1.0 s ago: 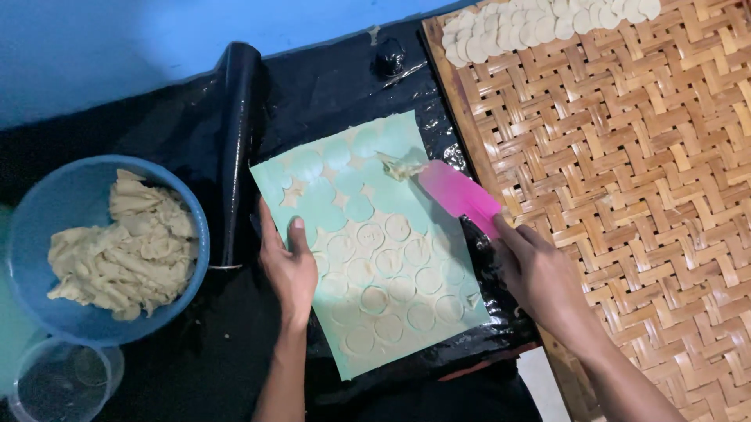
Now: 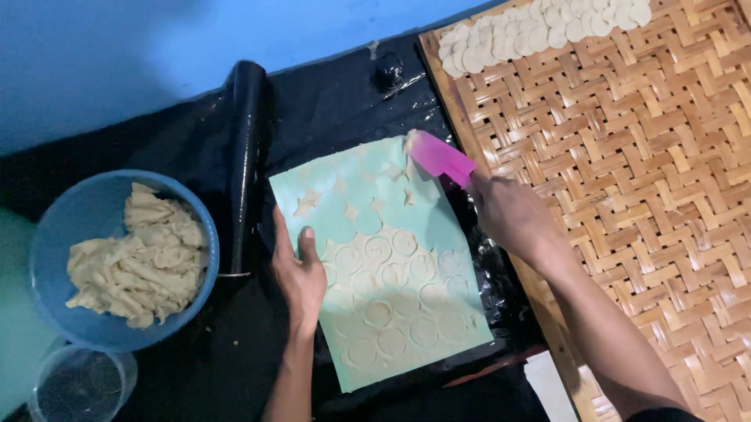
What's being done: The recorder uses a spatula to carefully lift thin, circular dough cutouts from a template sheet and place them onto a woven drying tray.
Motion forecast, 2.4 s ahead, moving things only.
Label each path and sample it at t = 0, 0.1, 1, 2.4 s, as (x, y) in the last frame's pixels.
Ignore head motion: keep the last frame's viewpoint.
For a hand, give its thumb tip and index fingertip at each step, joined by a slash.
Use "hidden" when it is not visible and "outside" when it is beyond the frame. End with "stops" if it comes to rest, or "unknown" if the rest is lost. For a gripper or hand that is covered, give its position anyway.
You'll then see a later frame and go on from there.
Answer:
pink spatula: (444, 161) (452, 177) (448, 218) (400, 206)
small clump of dough scraps: (411, 143) (415, 159) (395, 182) (354, 205)
right hand: (475, 187)/(480, 191) (487, 204)/(487, 197) (495, 261)/(483, 233) (454, 248)/(442, 220)

